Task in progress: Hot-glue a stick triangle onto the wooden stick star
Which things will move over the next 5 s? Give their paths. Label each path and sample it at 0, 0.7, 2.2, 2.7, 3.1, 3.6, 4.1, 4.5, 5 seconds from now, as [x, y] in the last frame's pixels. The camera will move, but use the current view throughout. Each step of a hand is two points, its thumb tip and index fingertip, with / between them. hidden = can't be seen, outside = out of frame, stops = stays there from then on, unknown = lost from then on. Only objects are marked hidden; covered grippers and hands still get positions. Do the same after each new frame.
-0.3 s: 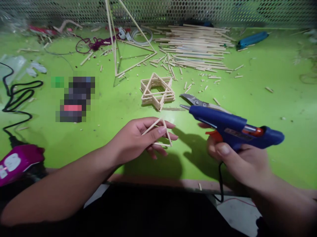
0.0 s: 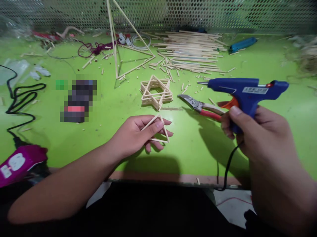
blue hot glue gun: [247, 92] [248, 109] [248, 109] [248, 109] [248, 109] [248, 109] [248, 109] [258, 114] [277, 81]
small wooden stick triangle: [157, 131] [163, 137] [170, 133] [170, 134] [170, 137] [171, 135] [168, 130] [164, 127] [163, 127]
left hand: [167, 121]/[168, 126] [167, 122]/[168, 131] [169, 130]/[170, 128] [170, 132]/[171, 130] [172, 136]/[169, 128] [176, 145]/[178, 131] [173, 130]/[174, 132] [169, 125]/[170, 132] [168, 123]/[168, 130]
right hand: [228, 110]/[227, 123] [222, 111]/[224, 118] [175, 132]/[173, 135] [174, 134]/[172, 137] [173, 132]/[173, 135] [173, 132]/[174, 132] [236, 112]/[241, 124] [248, 124]/[260, 132] [238, 106]/[237, 105]

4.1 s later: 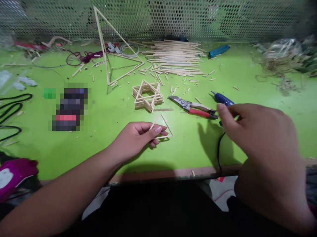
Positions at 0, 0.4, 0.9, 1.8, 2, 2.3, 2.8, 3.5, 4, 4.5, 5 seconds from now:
blue hot glue gun: [228, 103] [235, 108] [235, 81] [188, 110] [180, 112] [178, 112] [176, 113] [174, 110] [175, 110] [177, 109] [182, 103]
small wooden stick triangle: [161, 129] [157, 126] [156, 126] [151, 120] [151, 121] [153, 122] stops
left hand: [166, 127]/[167, 130] [162, 124]/[163, 130] [160, 121]/[161, 129] [149, 112]/[155, 122] [150, 114]/[156, 124] [151, 115]/[158, 126] [152, 116]/[159, 125] [152, 117]/[159, 126] [152, 116]/[159, 126] [155, 119]/[160, 128] [153, 117]/[158, 126]
right hand: [217, 108]/[223, 118] [229, 117]/[240, 123] [216, 102]/[216, 101] [184, 128]/[184, 122] [178, 133]/[179, 126] [179, 135]/[180, 128] [177, 134]/[183, 130] [180, 133]/[186, 131] [181, 132]/[189, 132] [181, 132]/[188, 132] [187, 132]/[191, 129]

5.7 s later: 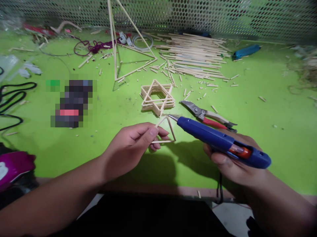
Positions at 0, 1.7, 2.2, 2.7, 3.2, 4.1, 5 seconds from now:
blue hot glue gun: [222, 142] hidden [252, 105] stops
small wooden stick triangle: [163, 133] [161, 124] [160, 129] [165, 130] [183, 117] [181, 121] [164, 132]
layered wooden stick star: [157, 98] [157, 98] [157, 98] [157, 98] [156, 99] [162, 119] [165, 131]
left hand: [161, 127]/[166, 136] [161, 127]/[164, 130] [161, 129]/[163, 134] [163, 128]/[165, 134] [139, 103]/[142, 80] [154, 132]/[155, 104] [157, 149]/[147, 135]

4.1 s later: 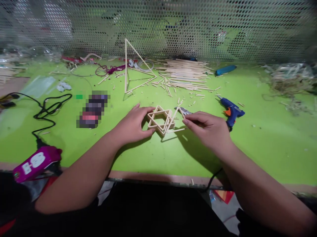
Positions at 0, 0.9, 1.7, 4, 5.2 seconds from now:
blue hot glue gun: [232, 109] [232, 109] [232, 109] hidden [215, 107]
small wooden stick triangle: [175, 121] [163, 129] [164, 129] [164, 128] [167, 125]
layered wooden stick star: [161, 120] [164, 130] [163, 128] [164, 130] [167, 125]
left hand: [155, 131]/[156, 110] [157, 143]/[149, 132] [153, 138]/[152, 136] [155, 145]/[147, 130] [175, 130]/[158, 107]
right hand: [185, 120]/[182, 121] [179, 127]/[174, 124] [178, 133]/[173, 128] unknown

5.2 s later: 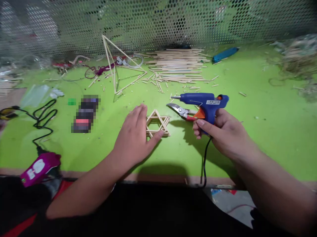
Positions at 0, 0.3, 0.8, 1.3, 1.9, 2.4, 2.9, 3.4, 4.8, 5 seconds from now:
blue hot glue gun: [204, 103] [208, 105] [202, 110] [192, 115] [188, 114] [189, 115] [188, 115] [187, 115] [191, 112] [196, 111]
left hand: [164, 131]/[146, 107] [167, 131]/[148, 107] [167, 131]/[150, 108] [167, 132]/[151, 110] [169, 133]/[153, 110] unknown
right hand: [196, 120]/[199, 119] [198, 120]/[202, 122] [192, 123]/[198, 128] [186, 122]/[188, 134] [181, 123]/[188, 135] [181, 124]/[193, 137] [180, 124]/[187, 136] [181, 122]/[192, 137] [189, 117]/[184, 128] [192, 116]/[195, 134]

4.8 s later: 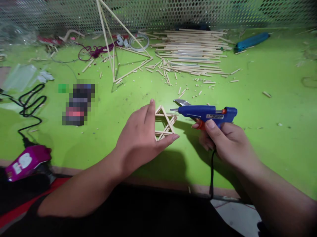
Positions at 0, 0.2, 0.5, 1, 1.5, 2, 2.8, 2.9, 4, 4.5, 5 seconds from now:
blue hot glue gun: [209, 115] [216, 114] [222, 113] [215, 113] [210, 114] [208, 117] [220, 121] [218, 122] [212, 126] stops
left hand: [177, 136]/[154, 100] [170, 140]/[150, 104] [157, 137]/[148, 115] [146, 134]/[145, 125] [143, 133]/[146, 128] [143, 132]/[145, 129] [159, 136]/[160, 130] [158, 135]/[161, 130] [146, 133]/[155, 129] stops
right hand: [205, 119]/[194, 131] [209, 118]/[207, 140] [216, 118]/[218, 142] unknown

